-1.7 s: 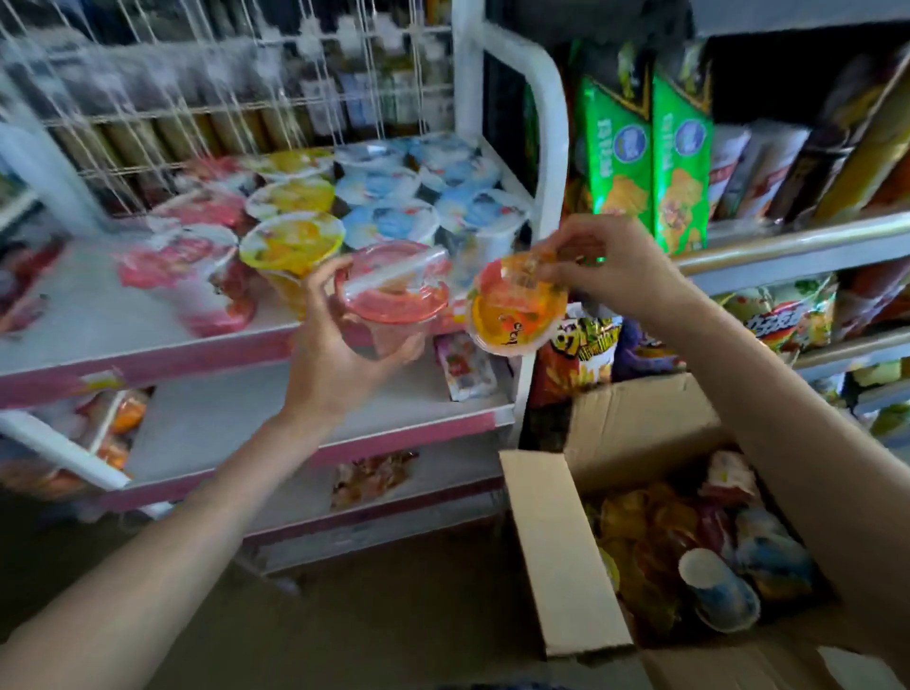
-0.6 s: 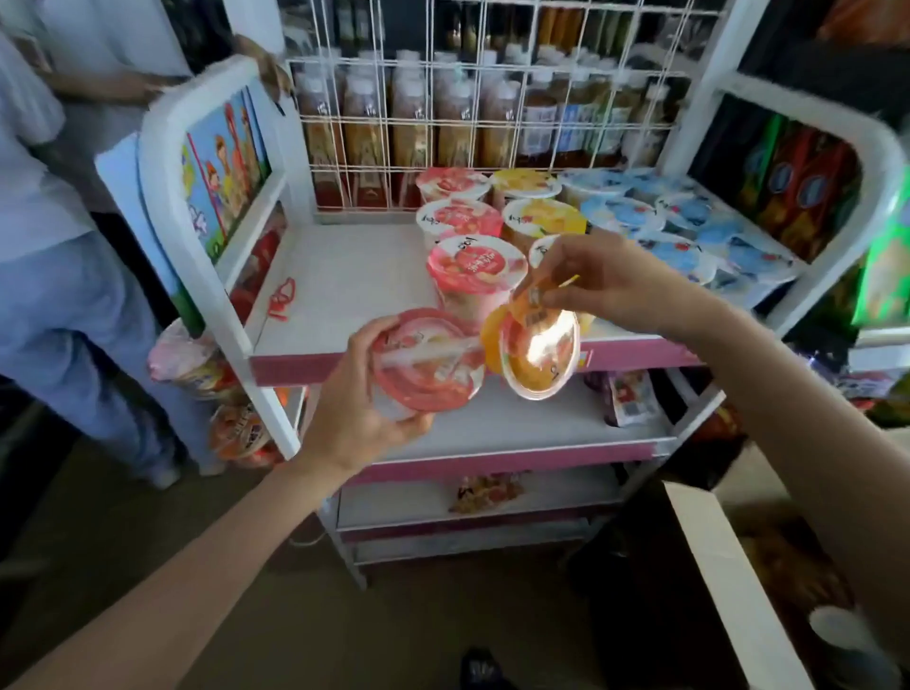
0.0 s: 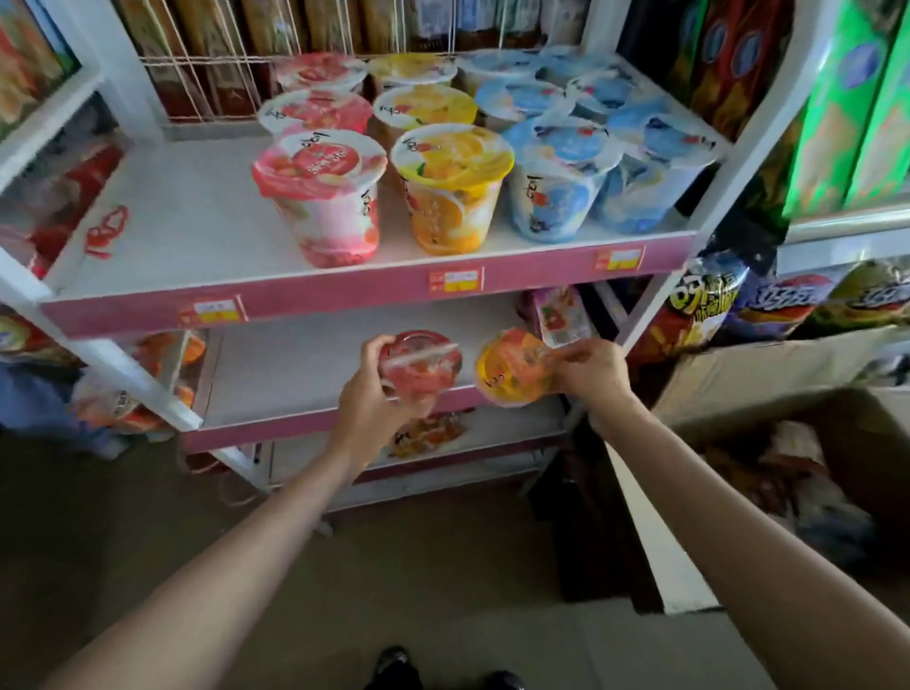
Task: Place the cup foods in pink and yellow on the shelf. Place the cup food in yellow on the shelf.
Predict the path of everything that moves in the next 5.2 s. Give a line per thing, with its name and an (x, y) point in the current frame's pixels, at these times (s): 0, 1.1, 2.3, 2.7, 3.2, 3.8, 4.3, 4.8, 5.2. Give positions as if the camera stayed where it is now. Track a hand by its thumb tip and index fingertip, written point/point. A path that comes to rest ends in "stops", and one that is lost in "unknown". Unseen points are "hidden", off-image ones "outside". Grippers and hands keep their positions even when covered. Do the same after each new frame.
pink jelly cup with red lid: (419, 366) (428, 298) hidden hidden hidden hidden (437, 276) stops
shallow orange jelly bowl: (513, 367) (480, 297) hidden hidden hidden (478, 280) stops
yellow jelly cup with red lid: hidden hidden hidden (758, 463) (709, 421) (687, 420) (563, 384) (362, 327) (358, 292)
yellow jelly cup with red lid: hidden hidden (742, 467) (742, 467) (682, 475) (692, 479) (712, 405) (429, 348) (415, 313)
left hand: (442, 398)/(399, 337) (449, 307)/(407, 287) (696, 452)/(705, 422) (717, 476)/(721, 426) (724, 444)/(685, 407) (699, 439)/(674, 412) (585, 410)/(549, 377) (378, 350)/(350, 325) (376, 309)/(340, 288)
right hand: (542, 365)/(544, 363) (487, 312)/(496, 315) (732, 498)/(734, 477) (763, 456)/(765, 451) (684, 493)/(681, 468) (689, 496)/(713, 481) (686, 439)/(693, 398) (418, 369)/(442, 340) (412, 334)/(432, 319)

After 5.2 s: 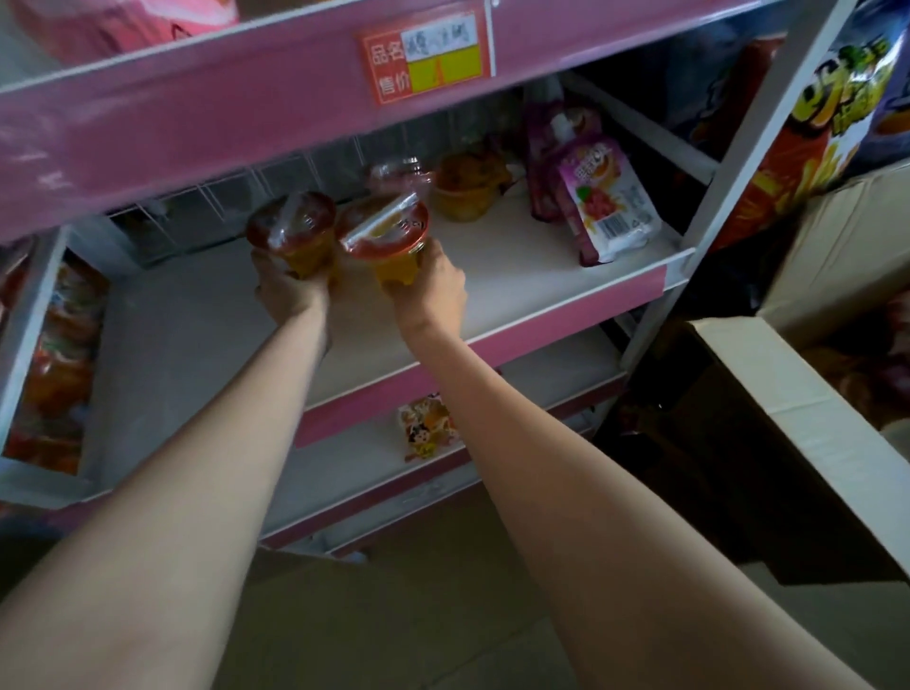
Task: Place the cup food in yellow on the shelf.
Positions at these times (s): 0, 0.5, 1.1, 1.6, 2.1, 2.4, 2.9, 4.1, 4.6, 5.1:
pink jelly cup with red lid: (401, 181) (401, 181) (401, 181) (401, 181) (388, 165) (356, 199) (396, 209) (373, 164) stops
yellow jelly cup with red lid: (296, 235) (296, 224) (296, 224) (296, 224) (296, 224) (296, 224) (296, 224) (261, 220) (313, 214) (315, 212)
yellow jelly cup with red lid: (387, 239) (394, 214) (394, 214) (364, 225) (298, 250) (287, 248) (319, 245) (371, 222) (418, 210) (418, 206)
left hand: (329, 254)/(270, 239) (398, 292)/(374, 257) (584, 249)/(563, 209) (376, 248)/(314, 193) (328, 260)/(265, 216) (311, 257)/(249, 214) (343, 250)/(273, 210) (208, 236)/(220, 223) (295, 225)/(293, 211) (300, 219)/(295, 209)
right hand: (391, 276)/(415, 249) (536, 263)/(546, 227) (709, 255)/(713, 214) (385, 261)/(389, 181) (377, 183)/(378, 143) (385, 222)/(382, 155) (404, 251)/(430, 205) (374, 263)/(393, 218) (413, 244)/(441, 209) (413, 247)/(440, 206)

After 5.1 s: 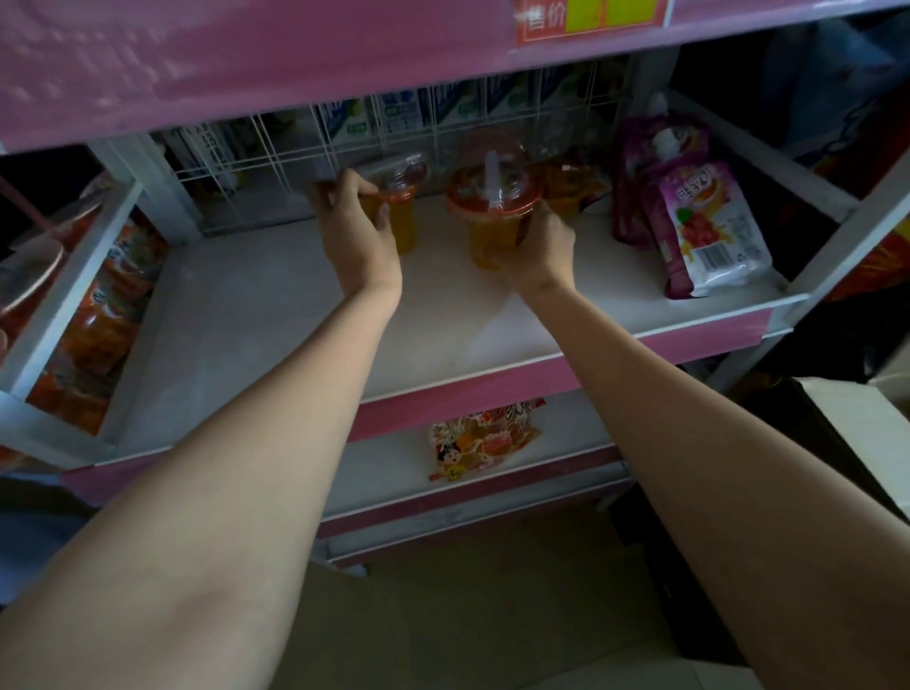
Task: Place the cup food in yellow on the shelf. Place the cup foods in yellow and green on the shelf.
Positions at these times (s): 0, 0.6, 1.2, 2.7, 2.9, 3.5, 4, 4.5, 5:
pink jelly cup with red lid: (491, 148) (491, 148) (459, 148) hidden hidden hidden hidden hidden hidden
yellow jelly cup with red lid: (387, 199) (391, 173) (371, 176) stops
yellow jelly cup with red lid: (493, 208) (443, 200) (426, 216) hidden hidden hidden hidden (428, 207) (428, 207)
shallow orange jelly bowl: hidden hidden hidden hidden hidden outside outside outside (442, 286)
green jelly cup with yellow-green lid: hidden hidden hidden outside outside outside (886, 576) outside (562, 235)
left hand: (370, 204)/(366, 193) (380, 213)/(376, 147) (434, 228)/(410, 188) outside outside outside outside outside/(886, 328) (428, 264)/(403, 307)
right hand: (480, 250)/(515, 212) (527, 164)/(528, 144) (461, 155)/(459, 137) outside outside outside (890, 581)/(843, 518) outside (536, 281)/(584, 193)

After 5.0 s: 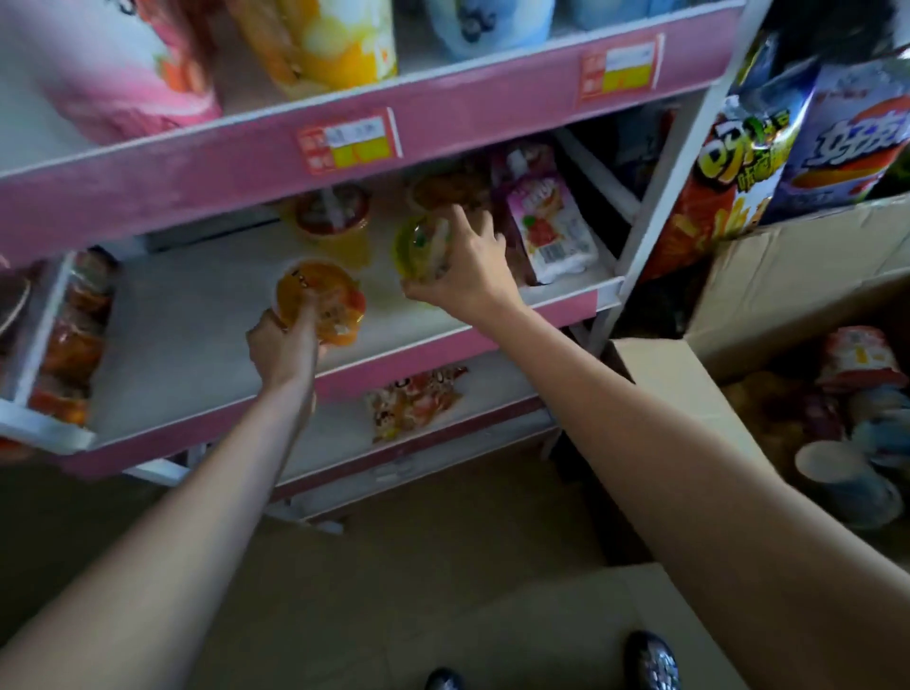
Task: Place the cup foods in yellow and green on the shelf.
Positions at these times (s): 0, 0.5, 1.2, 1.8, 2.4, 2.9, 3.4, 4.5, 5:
shallow orange jelly bowl: (320, 302) (290, 281) hidden hidden hidden hidden (291, 267) stops
green jelly cup with yellow-green lid: (424, 249) (397, 250) (350, 264) stops
yellow jelly cup with red lid: (740, 465) (740, 465) (740, 465) (727, 450) (735, 347) (710, 342) (447, 305) (241, 308) (241, 308)
green jelly cup with yellow-green lid: (713, 411) (713, 411) (713, 411) (713, 411) (703, 415) (733, 428) (607, 292) (406, 226) (406, 226)
left hand: (319, 282)/(310, 311) (282, 277)/(258, 304) (715, 356)/(728, 327) (739, 349)/(756, 325) (814, 340)/(767, 307) (773, 323)/(721, 300) (497, 294)/(438, 257) (434, 312)/(438, 263) (746, 348)/(745, 321)
right hand: (402, 287)/(439, 215) (418, 292)/(406, 214) (803, 447)/(818, 416) (755, 438)/(760, 421) (698, 423)/(708, 393) (720, 433)/(748, 388) (593, 310)/(620, 244) (574, 304)/(569, 243) (786, 430)/(789, 395)

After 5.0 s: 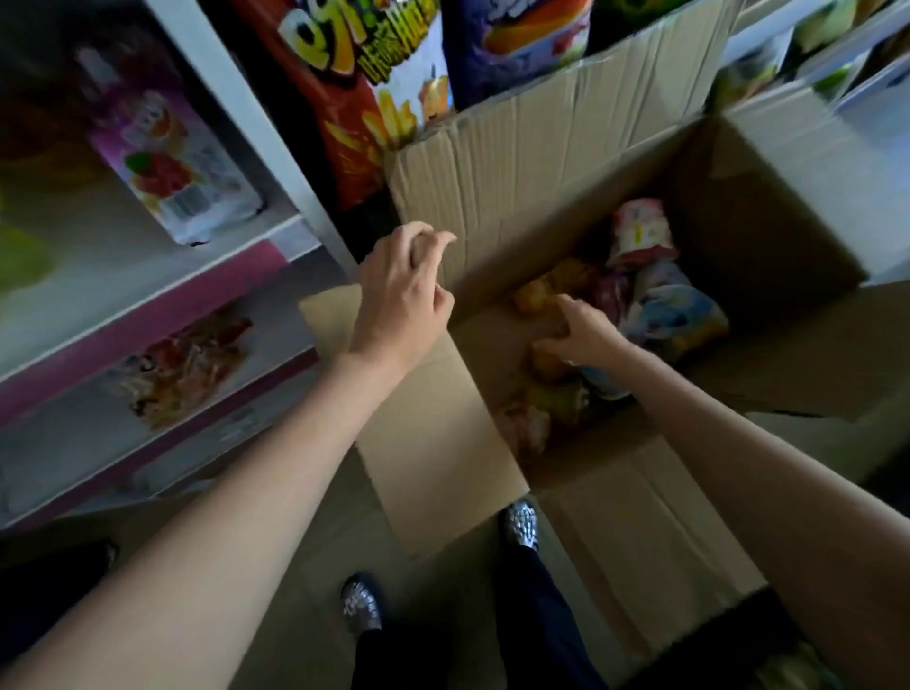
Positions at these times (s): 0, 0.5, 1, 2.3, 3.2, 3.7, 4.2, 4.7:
shallow orange jelly bowl: (523, 427) (522, 430) (536, 272) (134, 343) outside outside stops
green jelly cup with yellow-green lid: (557, 400) (557, 400) (557, 400) (366, 290) (46, 221) stops
large blue yogurt jelly cup: (607, 380) (607, 380) (607, 380) (607, 380) (607, 380) (602, 376) (597, 372) (581, 273)
left hand: (432, 288)/(444, 249) (441, 316)/(450, 278) (542, 330)/(543, 248) (156, 318)/(135, 272) outside (135, 282)/(116, 232) (511, 296)/(525, 259) (589, 300)/(554, 228)
right hand: (534, 344)/(548, 301) (521, 402)/(505, 398) (556, 272)/(575, 262) (405, 315)/(422, 295) (94, 261)/(124, 217) (380, 265)/(438, 214) (588, 379)/(578, 330) (601, 239)/(584, 263)

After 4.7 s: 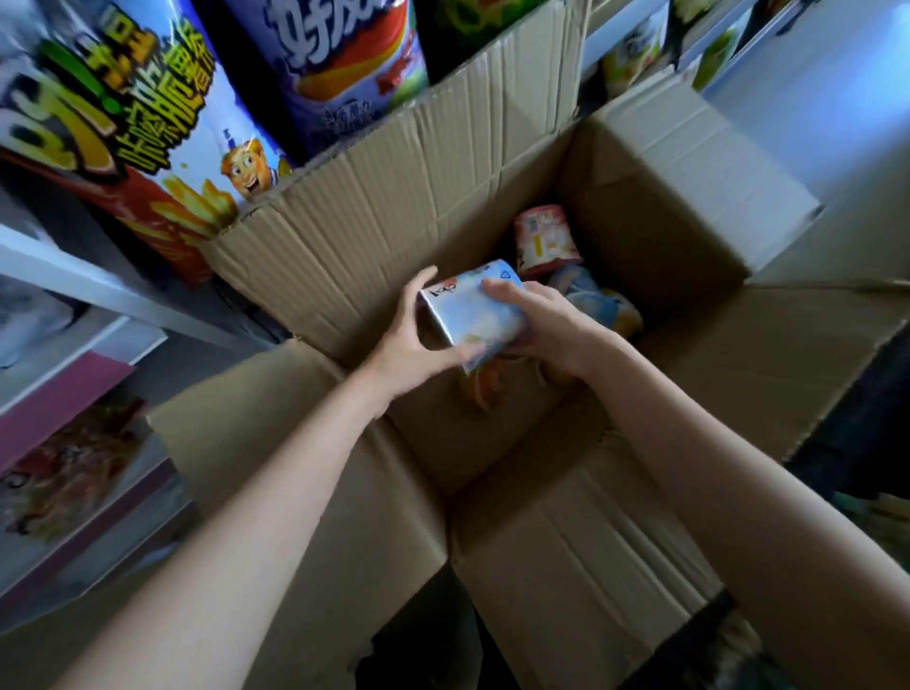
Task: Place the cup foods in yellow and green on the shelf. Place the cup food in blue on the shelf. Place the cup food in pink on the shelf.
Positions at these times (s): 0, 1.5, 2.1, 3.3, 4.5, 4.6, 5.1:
large pink yogurt jelly cup: (545, 239) (545, 239) (545, 239) (545, 239) (200, 237) outside hidden

